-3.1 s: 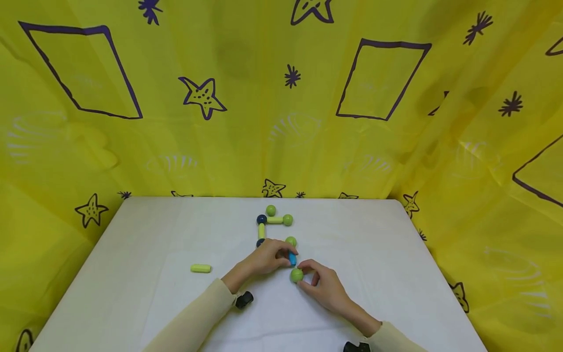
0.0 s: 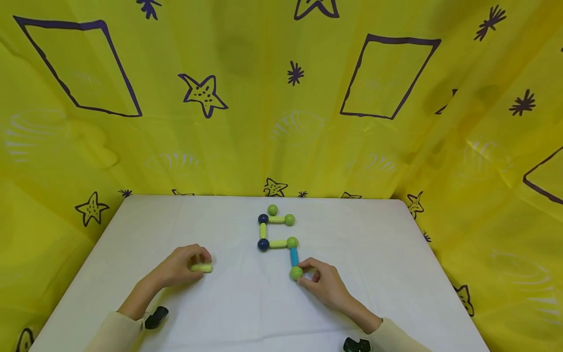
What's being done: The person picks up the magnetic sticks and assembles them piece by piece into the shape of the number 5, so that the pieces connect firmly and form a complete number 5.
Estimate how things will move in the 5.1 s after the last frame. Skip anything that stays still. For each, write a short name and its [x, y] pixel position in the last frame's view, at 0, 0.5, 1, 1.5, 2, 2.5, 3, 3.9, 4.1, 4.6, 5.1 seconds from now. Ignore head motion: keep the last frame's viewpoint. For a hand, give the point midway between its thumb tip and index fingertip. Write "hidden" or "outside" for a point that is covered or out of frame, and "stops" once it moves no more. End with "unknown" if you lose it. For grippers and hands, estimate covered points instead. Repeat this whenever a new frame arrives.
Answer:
yellow-green magnetic stick: [201, 268] [202, 269] [205, 267] [221, 267] [251, 267] [272, 271] [276, 271] [282, 273] stops
left hand: [210, 269] [209, 270] [213, 270] [228, 270] [259, 270] [279, 273] [284, 274] [289, 276] [289, 273] [286, 248] [281, 218]

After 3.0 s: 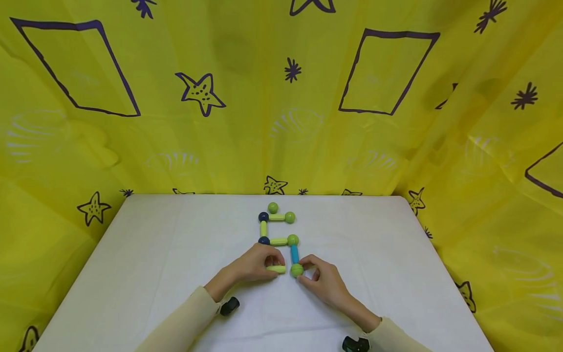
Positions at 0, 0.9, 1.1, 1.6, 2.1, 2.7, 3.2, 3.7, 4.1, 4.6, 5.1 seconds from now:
green magnetic ball: [274, 207] [274, 207] [274, 207] [274, 207] [274, 207] [274, 207] [274, 207] [275, 208] [273, 206] [266, 203] [255, 218]
left hand: [284, 272] [289, 274] [289, 271] [285, 246] [281, 216] [278, 206] [279, 207] [279, 209] [279, 208] [271, 205] [259, 219]

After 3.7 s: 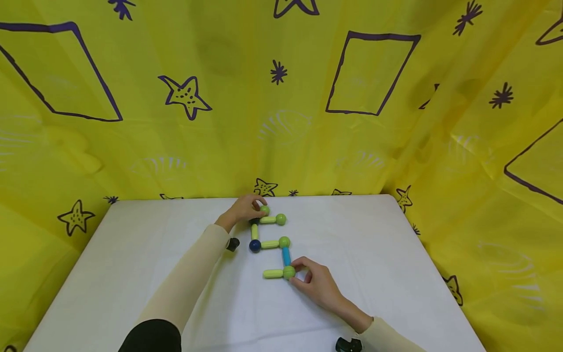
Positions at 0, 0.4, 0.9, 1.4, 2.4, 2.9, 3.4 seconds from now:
green magnetic ball: [265, 210] [263, 209] [255, 205] [244, 221] [247, 271] [248, 274] [252, 277]
left hand: [270, 211] [269, 210] [261, 207] [249, 222] [252, 272] [253, 276] [258, 278]

